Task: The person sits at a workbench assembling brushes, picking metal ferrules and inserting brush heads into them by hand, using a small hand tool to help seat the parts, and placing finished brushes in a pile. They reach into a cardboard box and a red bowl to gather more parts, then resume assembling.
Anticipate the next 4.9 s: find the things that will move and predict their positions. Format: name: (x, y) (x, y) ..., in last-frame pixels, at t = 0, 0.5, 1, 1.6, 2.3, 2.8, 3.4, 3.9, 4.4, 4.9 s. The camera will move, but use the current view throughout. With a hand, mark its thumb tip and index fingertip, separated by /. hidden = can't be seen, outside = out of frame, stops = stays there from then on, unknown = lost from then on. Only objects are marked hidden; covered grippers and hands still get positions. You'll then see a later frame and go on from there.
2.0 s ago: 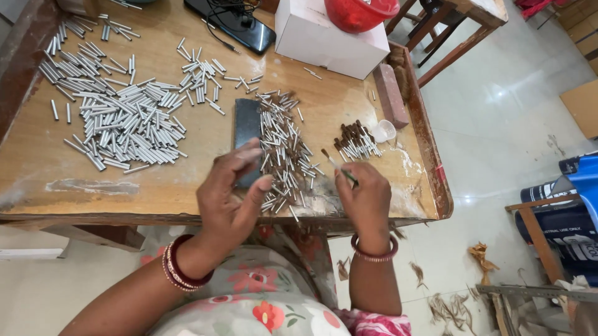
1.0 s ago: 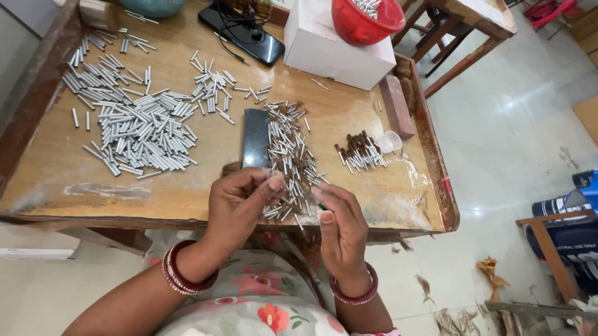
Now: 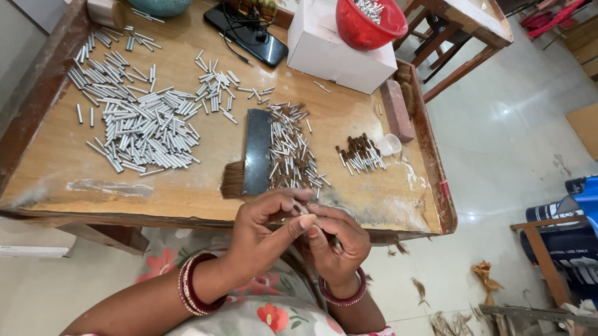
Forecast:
green-handled hand tool: (325, 228) (339, 249) (356, 173) (331, 160) (322, 186) (313, 211) (341, 247) (338, 267) (345, 174) (345, 175)
metal ferrule with brown bristles: (301, 208) (309, 216) (338, 158) hidden hidden hidden hidden hidden hidden hidden
metal ferrule with brown bristles: hidden hidden hidden hidden (302, 199) (285, 189) (306, 221) (308, 212) (339, 161) hidden
left hand: (306, 220)/(299, 220) (307, 221)/(310, 211) (265, 171)/(261, 157) (264, 173)/(260, 163) (294, 204)/(300, 202) (283, 192)/(284, 193) (297, 216)/(299, 217) (308, 224)/(302, 228) (271, 179)/(261, 163) (277, 178)/(275, 167)
right hand: (309, 226)/(314, 216) (313, 231)/(317, 222) (347, 168)/(350, 167) (322, 164)/(326, 162) (308, 216)/(320, 206) (315, 215)/(320, 206) (313, 234)/(316, 223) (312, 242)/(317, 238) (337, 171)/(342, 166) (323, 172)/(326, 170)

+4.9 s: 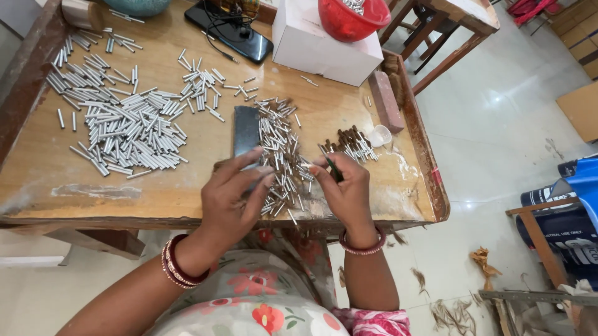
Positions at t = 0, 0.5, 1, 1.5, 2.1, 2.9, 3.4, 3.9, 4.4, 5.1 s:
green-handled hand tool: (334, 170) (316, 210) (299, 207) (330, 241) (328, 253) (320, 156) (313, 203) (301, 205) (314, 220) (319, 248)
metal ferrule with brown bristles: (307, 166) (279, 188) (276, 190) (295, 219) (297, 215) hidden hidden hidden hidden hidden
metal ferrule with brown bristles: hidden hidden hidden hidden hidden hidden (273, 181) (273, 184) (269, 182) (296, 210)
left hand: (264, 176)/(261, 165) (281, 200)/(277, 189) (274, 192)/(275, 198) (289, 219)/(291, 215) (298, 224)/(295, 224) (257, 170)/(252, 157) (275, 192)/(274, 184) (271, 186)/(273, 186) (275, 195)/(275, 198) (292, 219)/(292, 218)
right hand: (311, 168)/(315, 166) (302, 216)/(309, 188) (304, 210)/(306, 200) (302, 229)/(305, 219) (302, 239)/(308, 232) (311, 157)/(316, 156) (311, 204)/(307, 188) (306, 207)/(310, 199) (299, 211)/(311, 203) (299, 227)/(305, 221)

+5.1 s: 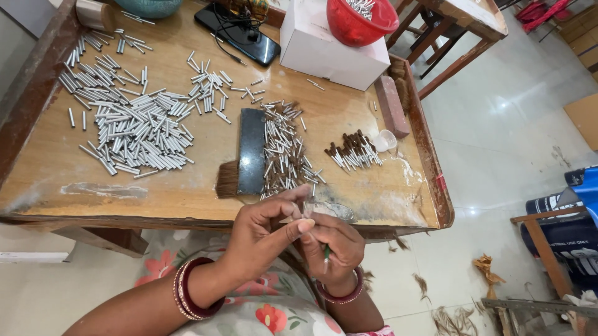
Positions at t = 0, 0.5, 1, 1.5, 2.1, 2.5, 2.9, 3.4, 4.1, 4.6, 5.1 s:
green-handled hand tool: (326, 251) (354, 175) (328, 160) (316, 209) (305, 205) (310, 213) (336, 240) (329, 251) (336, 182) (328, 229) (313, 216)
metal ferrule with brown bristles: (305, 212) (338, 161) hidden hidden hidden hidden hidden hidden hidden hidden hidden
metal ferrule with brown bristles: hidden hidden hidden (281, 179) (281, 183) (284, 190) (301, 218) (305, 213) (330, 169) stops
metal ferrule with brown bristles: hidden hidden hidden hidden hidden hidden hidden hidden hidden (303, 219) (282, 193)
left hand: (300, 221)/(300, 220) (273, 180)/(262, 158) (268, 177)/(263, 165) (284, 191)/(282, 186) (279, 186)/(278, 188) (279, 188)/(276, 192) (293, 211)/(296, 210) (304, 224)/(297, 228) (251, 179)/(245, 173) (294, 215)/(298, 207) (277, 195)/(280, 192)
right hand: (307, 229)/(313, 223) (345, 172)/(350, 167) (322, 161)/(327, 161) (316, 209)/(312, 196) (308, 208)/(312, 200) (305, 209)/(311, 199) (309, 226)/(312, 218) (308, 233)/(312, 228) (331, 184)/(336, 182) (309, 213)/(329, 202) (313, 218)/(317, 211)

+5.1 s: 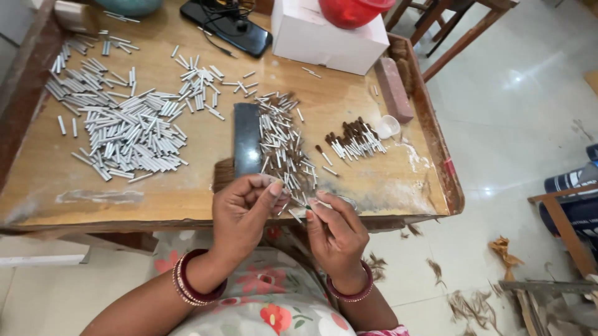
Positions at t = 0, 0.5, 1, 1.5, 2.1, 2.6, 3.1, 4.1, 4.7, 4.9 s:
green-handled hand tool: (309, 207) (322, 220) (340, 243) (352, 197) (334, 213) (308, 206) (319, 221) (332, 224) (317, 165) (334, 185)
metal ferrule with brown bristles: (278, 186) (280, 188) (303, 218) (330, 171) hidden hidden hidden hidden hidden hidden
metal ferrule with brown bristles: hidden hidden hidden hidden (304, 197) (275, 183) (272, 183) (304, 204) hidden hidden
left hand: (272, 188)/(275, 185) (287, 199)/(288, 201) (293, 212)/(298, 213) (281, 195)/(275, 175) (293, 199)/(292, 191) (274, 187)/(276, 183) (278, 194)/(275, 200) (295, 213)/(292, 204) (253, 179)/(244, 170) (276, 191)/(275, 180)
right hand: (310, 210)/(314, 202) (307, 214)/(317, 203) (311, 229)/(315, 222) (335, 181)/(338, 175) (314, 195)/(330, 185) (310, 207)/(314, 201) (302, 211)/(312, 200) (315, 209)/(317, 203) (315, 168)/(318, 163) (315, 179)/(322, 173)

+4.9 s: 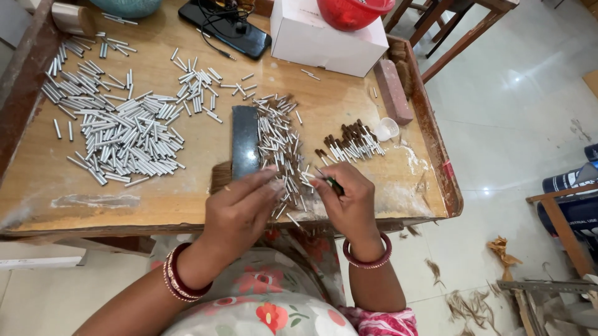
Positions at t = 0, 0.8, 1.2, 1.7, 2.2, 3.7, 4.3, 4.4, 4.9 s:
green-handled hand tool: (334, 185) (303, 207) (324, 227) (338, 242) (330, 242) (302, 206) (328, 238) (328, 238) (318, 247)
metal ferrule with brown bristles: (307, 176) (275, 183) (291, 199) (300, 221) (301, 213) hidden hidden hidden hidden
metal ferrule with brown bristles: hidden hidden hidden hidden hidden (276, 186) (295, 213) (294, 215) (294, 208)
left hand: (275, 191)/(274, 180) (273, 187)/(275, 187) (287, 203)/(286, 201) (284, 208)/(291, 210) (300, 223)/(297, 218) (274, 189)/(276, 188) (291, 215)/(292, 213) (284, 211)/(289, 207) (294, 218)/(293, 227)
right hand: (315, 178)/(322, 173) (304, 206)/(308, 198) (301, 219)/(309, 206) (309, 230)/(313, 224) (302, 230)/(305, 222) (302, 206)/(307, 198) (302, 222)/(306, 215) stops

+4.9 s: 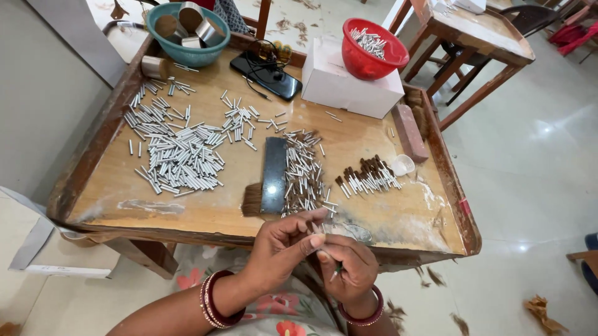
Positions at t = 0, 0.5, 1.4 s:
green-handled hand tool: (337, 269) (374, 210) (366, 221)
black wired earphones: (263, 67) (263, 67) (279, 60)
metal ferrule with brown bristles: (317, 231) (361, 197) hidden
left hand: (317, 239)/(315, 248) (279, 219)/(277, 200) (289, 81)/(274, 67)
right hand: (322, 247)/(328, 242) (366, 202)/(369, 198) (354, 213)/(362, 216)

